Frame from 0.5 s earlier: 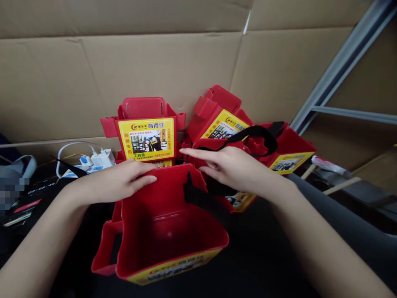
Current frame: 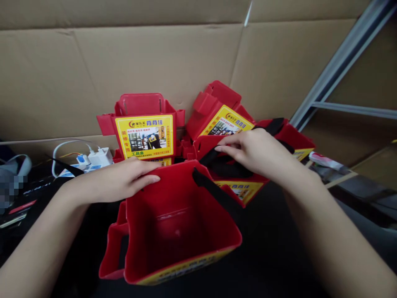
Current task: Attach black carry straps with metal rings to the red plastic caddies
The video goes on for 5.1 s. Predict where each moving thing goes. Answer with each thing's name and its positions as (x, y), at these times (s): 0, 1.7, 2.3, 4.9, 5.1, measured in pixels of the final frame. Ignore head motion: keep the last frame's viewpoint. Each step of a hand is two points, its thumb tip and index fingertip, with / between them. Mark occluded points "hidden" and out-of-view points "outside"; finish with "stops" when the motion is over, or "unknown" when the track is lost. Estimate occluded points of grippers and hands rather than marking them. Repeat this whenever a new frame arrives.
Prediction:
red plastic caddy with yellow label: (175, 222) (144, 194) (137, 194) (146, 184) (146, 184)
black carry strap with metal rings: (217, 170) hidden (230, 177) hidden (71, 212)
left hand: (160, 176)/(165, 177) (139, 156)/(132, 154) (134, 153)/(123, 155) unknown

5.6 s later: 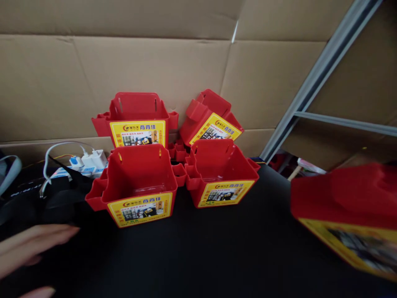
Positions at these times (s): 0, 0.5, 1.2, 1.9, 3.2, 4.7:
red plastic caddy with yellow label: (244, 181) (204, 236) (177, 231) (186, 231) (181, 234) (183, 234)
black carry strap with metal rings: (225, 170) (196, 200) (213, 181) (200, 173) (161, 169) (175, 187)

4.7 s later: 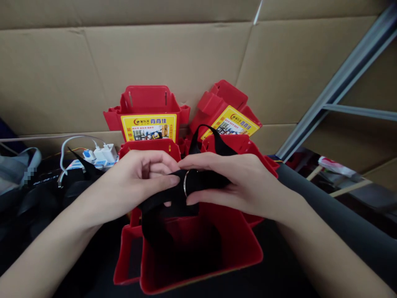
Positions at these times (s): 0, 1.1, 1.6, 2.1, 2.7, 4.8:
black carry strap with metal rings: (185, 184) (195, 186) (246, 160) (240, 186) (205, 188) (213, 194)
left hand: (183, 178)/(179, 178) (204, 207)/(198, 186) (188, 211)/(187, 202) (189, 202)/(198, 184) (172, 190)/(188, 176) (159, 178)/(171, 135)
right hand: (189, 198)/(177, 168) (221, 169)/(196, 161) unknown

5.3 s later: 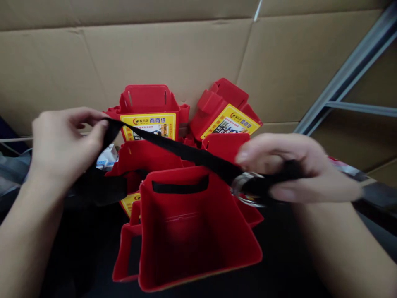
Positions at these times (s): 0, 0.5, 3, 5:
red plastic caddy with yellow label: (194, 228) (194, 228) (183, 228) hidden
black carry strap with metal rings: (211, 164) (170, 184) (140, 197) hidden
left hand: (104, 127)/(103, 119) (140, 156)/(159, 162) (149, 187)/(158, 169) unknown
right hand: (275, 181)/(224, 157) (227, 166)/(216, 183) (191, 234)/(190, 221) unknown

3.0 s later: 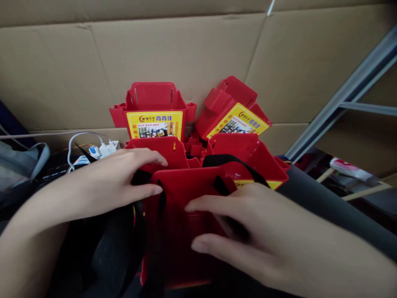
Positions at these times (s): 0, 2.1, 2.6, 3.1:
black carry strap with metal rings: (146, 195) hidden (202, 211) (233, 159)

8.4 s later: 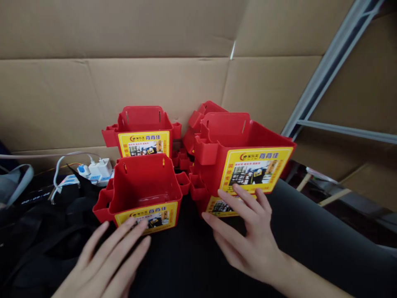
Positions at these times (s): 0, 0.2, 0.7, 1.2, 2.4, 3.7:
left hand: (137, 257)/(154, 232) (148, 227)/(161, 206) (143, 216)/(152, 202) (138, 226)/(164, 216) (155, 260)/(179, 243) (156, 259)/(179, 242)
right hand: (225, 206)/(214, 195) (214, 197)/(215, 178) (207, 215)/(198, 194) (202, 220)/(189, 201) (190, 240)/(174, 225) (190, 241)/(173, 227)

